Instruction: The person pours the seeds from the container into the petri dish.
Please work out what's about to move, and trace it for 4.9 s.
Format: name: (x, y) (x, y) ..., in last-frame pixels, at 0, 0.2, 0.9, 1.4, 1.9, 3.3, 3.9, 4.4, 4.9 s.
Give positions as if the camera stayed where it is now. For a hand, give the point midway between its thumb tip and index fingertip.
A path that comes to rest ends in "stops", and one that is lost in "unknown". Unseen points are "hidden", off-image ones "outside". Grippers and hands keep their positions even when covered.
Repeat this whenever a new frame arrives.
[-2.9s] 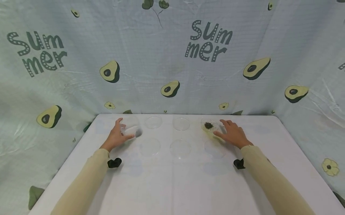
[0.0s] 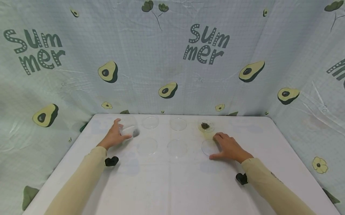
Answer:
clear petri dish lid: (211, 148) (211, 147) (210, 140) (209, 137) (208, 134) (206, 130) (205, 129) (205, 127) (204, 125)
right hand: (209, 148) (209, 146) (209, 138) (207, 135) (206, 134) (205, 130) (204, 129) (204, 128) (204, 125)

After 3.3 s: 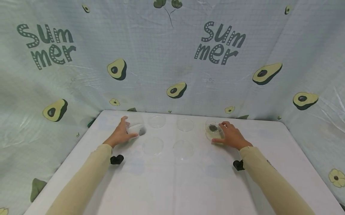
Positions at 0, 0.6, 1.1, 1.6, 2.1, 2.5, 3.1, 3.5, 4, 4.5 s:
right hand: (213, 133) (212, 131) (212, 130) (212, 128) (212, 127) (211, 127) (203, 124) (197, 123) (193, 124) (189, 123)

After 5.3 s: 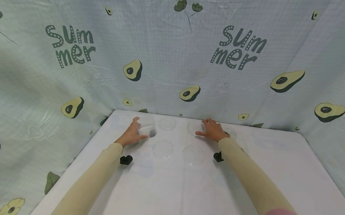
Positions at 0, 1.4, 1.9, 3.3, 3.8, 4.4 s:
clear plastic seed cup: (147, 127) (147, 126) (146, 125) (164, 116) (170, 115) (176, 116)
left hand: (141, 126) (141, 126) (140, 125) (158, 114) (164, 114) (170, 114)

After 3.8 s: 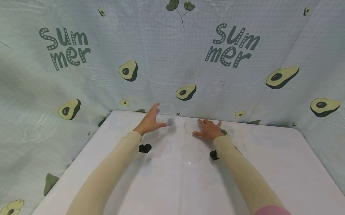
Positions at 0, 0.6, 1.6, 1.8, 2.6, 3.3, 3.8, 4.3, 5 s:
clear plastic seed cup: (167, 115) (172, 115) (179, 116) (181, 116) (186, 117) (187, 118) (188, 118) (189, 118) (191, 117)
left hand: (161, 114) (166, 114) (173, 115) (175, 115) (180, 116) (184, 116) (186, 114) (187, 114) (189, 115)

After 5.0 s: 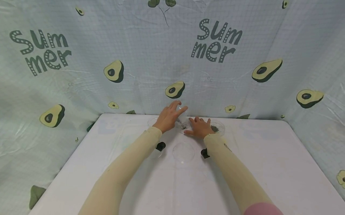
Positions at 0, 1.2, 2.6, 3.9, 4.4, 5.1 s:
clear plastic seed cup: (181, 115) (178, 115) (169, 115) (146, 121) (139, 124) (137, 126)
left hand: (179, 113) (176, 113) (162, 114) (141, 119) (133, 122) (131, 125)

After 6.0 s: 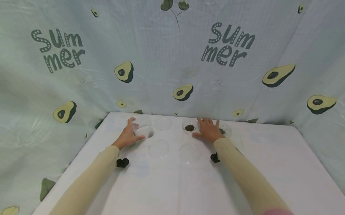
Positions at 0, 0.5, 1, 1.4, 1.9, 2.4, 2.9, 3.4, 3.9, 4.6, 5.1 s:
clear petri dish lid: (189, 153) (189, 153) (189, 153) (189, 153) (189, 153) (189, 153) (190, 153) (191, 152) (194, 144) (196, 137) (194, 136)
right hand: (193, 126) (195, 127) (195, 132) (194, 137) (190, 144) (188, 152) (188, 154) (189, 151) (192, 142) (194, 135) (193, 134)

